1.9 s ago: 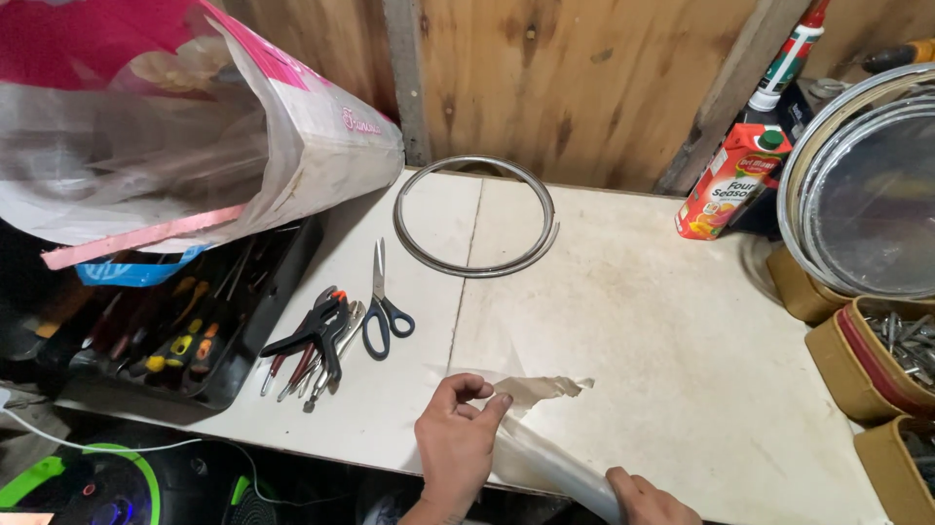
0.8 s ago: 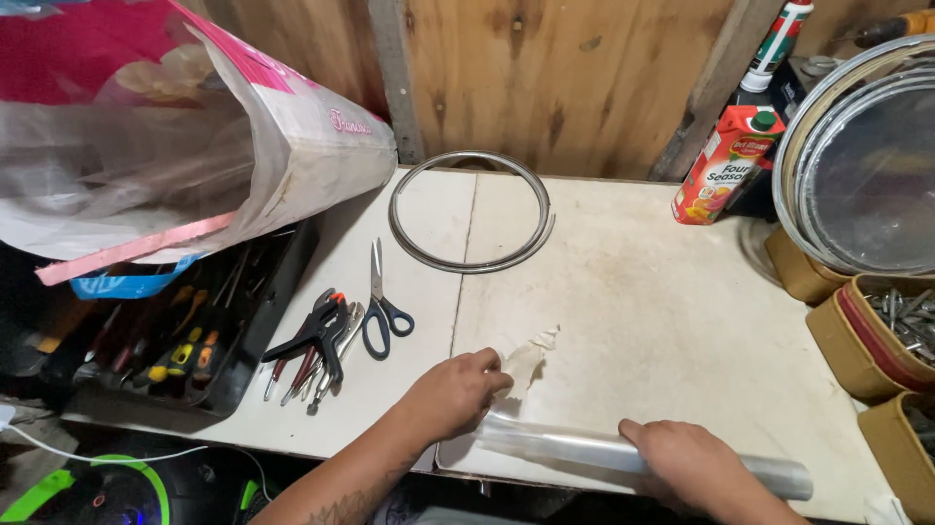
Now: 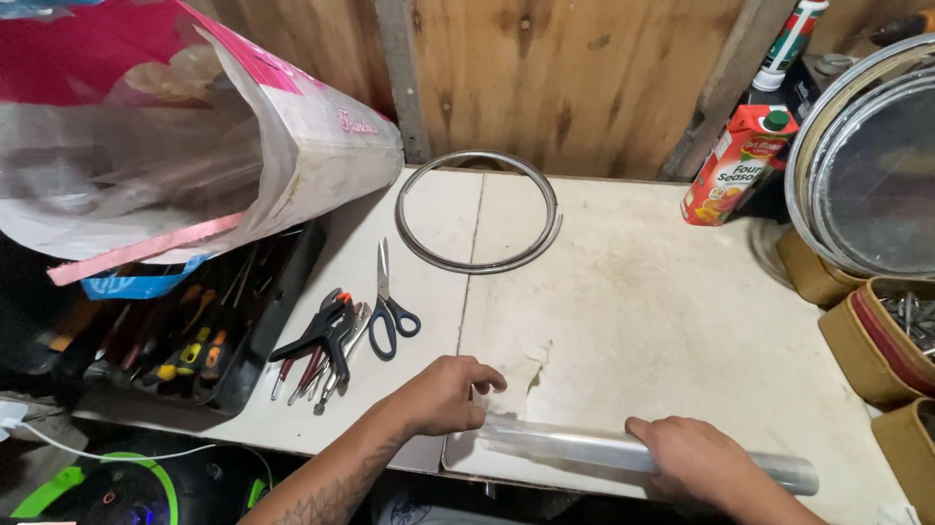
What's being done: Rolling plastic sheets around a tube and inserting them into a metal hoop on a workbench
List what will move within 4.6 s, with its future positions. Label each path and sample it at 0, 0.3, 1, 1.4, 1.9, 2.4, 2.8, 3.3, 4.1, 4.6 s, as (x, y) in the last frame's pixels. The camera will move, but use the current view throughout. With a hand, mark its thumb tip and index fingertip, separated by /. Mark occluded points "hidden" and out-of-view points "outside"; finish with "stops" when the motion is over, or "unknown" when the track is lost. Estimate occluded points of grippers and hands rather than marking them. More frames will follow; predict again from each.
rolled clear plastic sheet: (631, 454) (629, 452) (631, 452) (630, 452) (632, 453) (633, 446) (594, 383) (582, 381) (599, 391) (521, 443)
strip of masking tape: (523, 375) (516, 379) (524, 367) (527, 367) (527, 370) (519, 393) (630, 278) (662, 261) (726, 311) (722, 440)
left hand: (474, 412)/(502, 390) (488, 412)/(493, 401) (467, 398)/(475, 404) (486, 398)/(486, 399) (513, 413)/(501, 400) (514, 384)/(503, 353) (511, 401)/(506, 403) (559, 437)/(544, 389) (556, 489)/(549, 401) (487, 470)/(514, 436)
right hand: (661, 480)/(648, 450) (662, 478)/(651, 455) (660, 475)/(648, 452) (657, 475)/(645, 453) (658, 477)/(648, 450) (660, 464)/(651, 441) (577, 441)/(592, 425) (544, 405)/(551, 410) (564, 392)/(537, 399) (534, 456)/(537, 423)

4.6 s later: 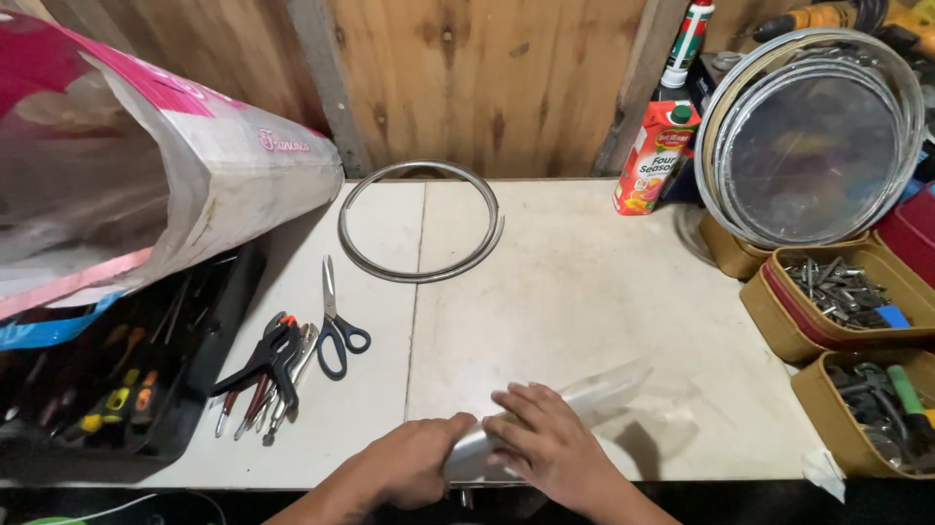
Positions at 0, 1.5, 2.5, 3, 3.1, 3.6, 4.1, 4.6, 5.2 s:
strip of masking tape: (657, 416) (616, 374) (616, 470) (619, 479) stops
left hand: (443, 477)/(469, 439) (536, 374)/(532, 372) (568, 425)/(549, 413) (568, 424)/(547, 416) (568, 426)/(548, 414) (569, 429)/(547, 416) (568, 429)/(547, 417) (568, 430)/(546, 418) (557, 438)/(548, 415)
right hand: (487, 456)/(488, 423) (639, 381)/(656, 327) (617, 448)/(623, 420) (631, 443)/(630, 437) (630, 441)/(633, 435) (637, 454)/(644, 447) (633, 444)/(634, 434) (635, 445)/(643, 445) (642, 459)/(646, 450)

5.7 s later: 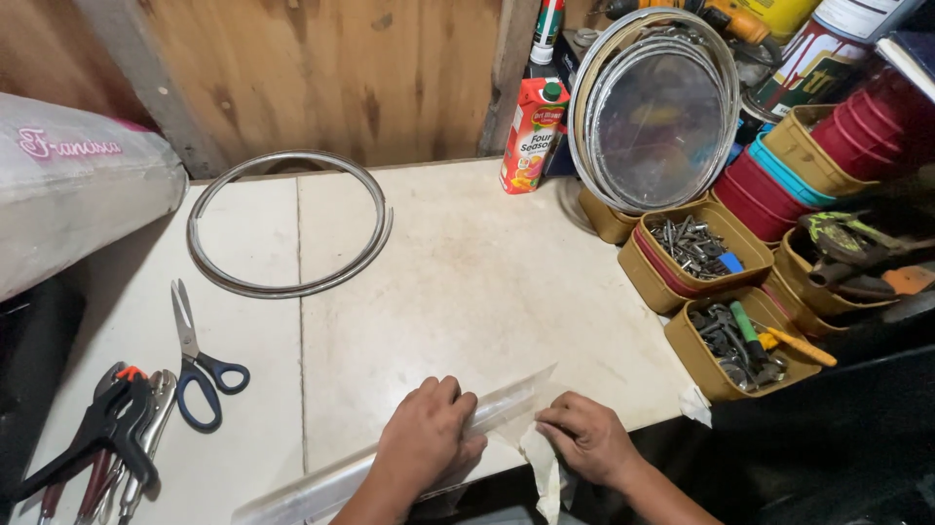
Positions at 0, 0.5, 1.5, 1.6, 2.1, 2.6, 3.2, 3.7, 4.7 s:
strip of masking tape: (541, 461) (533, 469) (525, 479) (525, 479) (521, 448) (521, 458) (519, 464) (511, 462) (548, 419)
right hand: (538, 426)/(537, 417) (538, 436)/(542, 438) (536, 468)/(541, 467) (535, 471)/(541, 470) (538, 451)/(552, 402) (525, 433)/(525, 419) (526, 441)/(534, 441) (520, 452)/(529, 452) (610, 426)/(606, 434)

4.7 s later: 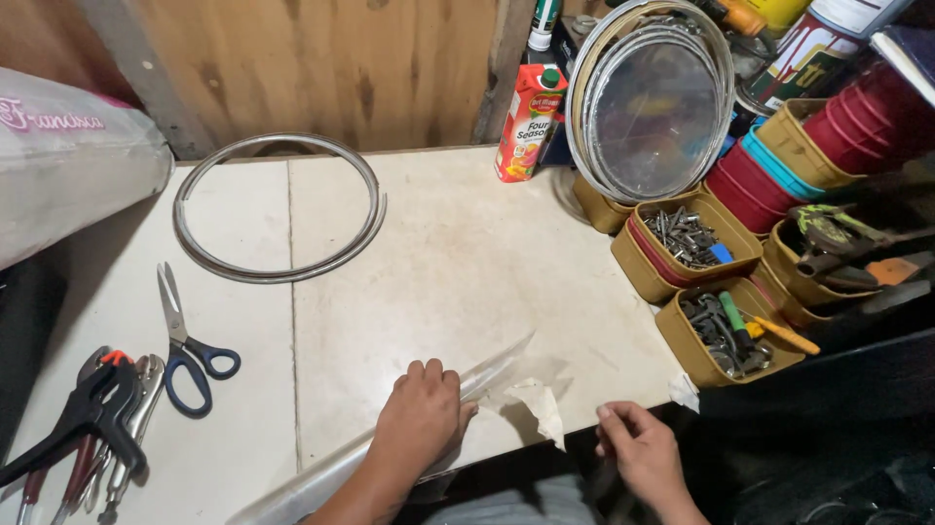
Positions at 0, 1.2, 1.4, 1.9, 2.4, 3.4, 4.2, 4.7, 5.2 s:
strip of masking tape: (542, 405) (539, 410) (535, 412) (542, 414) (513, 381) (485, 379) (475, 371) (469, 373) (475, 367)
left hand: (475, 411)/(445, 393) (476, 411)/(445, 396) (475, 412)/(445, 395) (476, 411)/(448, 391) (474, 403)/(476, 384) (473, 374)/(471, 359) (462, 366)/(467, 358) (462, 365)/(463, 360) (455, 378)/(468, 362)
right hand: (603, 411)/(598, 419) (552, 435)/(542, 415) (556, 434)/(544, 421) (554, 437)/(550, 428) (543, 378)/(521, 347) (495, 392)/(496, 378) (490, 394)/(492, 380) (477, 371)/(477, 362) (496, 377)/(496, 370)

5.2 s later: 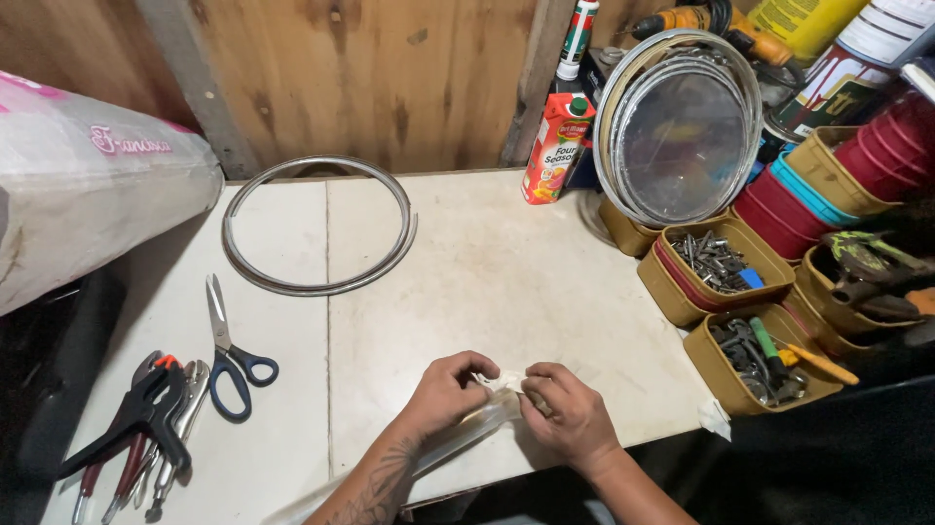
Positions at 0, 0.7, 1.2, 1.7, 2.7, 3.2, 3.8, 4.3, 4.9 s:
rolled clear plastic sheet: (424, 456) (423, 455) (424, 456) (422, 458) (431, 458) (436, 460) (439, 458) (436, 462) (444, 459)
strip of masking tape: (504, 382) (515, 389) (510, 383) (510, 393) (504, 400) (502, 404) (519, 405) (514, 407) (507, 412)
left hand: (485, 392)/(497, 377) (495, 388)/(499, 386) (497, 397)/(498, 384) (493, 391)/(495, 394) (483, 388)/(482, 400) (480, 387)/(482, 401) (482, 387)/(487, 385) (496, 402)/(497, 409) (477, 399)/(478, 408)
right hand: (525, 393)/(525, 385) (527, 405)/(529, 398) (529, 398)/(530, 394) (525, 403)/(524, 399) (525, 420)/(516, 413) (520, 421)/(513, 415) (538, 426)/(541, 422) (529, 419)/(529, 418) (518, 423)/(530, 439)

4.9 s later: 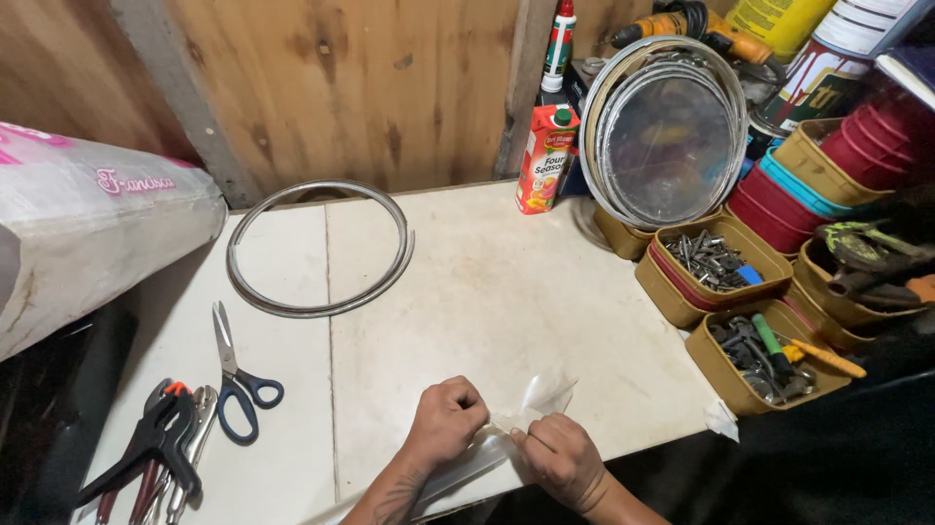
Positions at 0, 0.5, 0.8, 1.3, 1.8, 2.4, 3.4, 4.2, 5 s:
rolled clear plastic sheet: (446, 472) (454, 470) (448, 456) (451, 457) (463, 465) (463, 445) (490, 455) stops
strip of masking tape: (505, 423) (507, 419) (514, 448) (510, 410) (516, 413) (517, 440) (539, 394) (518, 387) (517, 391)
left hand: (477, 411)/(478, 420) (475, 412)/(477, 420) (413, 378)/(418, 387) (500, 416)/(499, 406) (493, 410)/(493, 421) (429, 373)/(431, 389) (530, 396)/(528, 394) (523, 396)/(516, 378) (522, 402)/(521, 384)
right hand: (515, 433)/(528, 448) (518, 435)/(518, 437) (538, 471)/(535, 470) (526, 431)/(523, 426) (527, 429)/(518, 423) (541, 458)/(529, 442) (548, 425)/(545, 411) (539, 413)/(535, 405) (538, 399)/(535, 386)

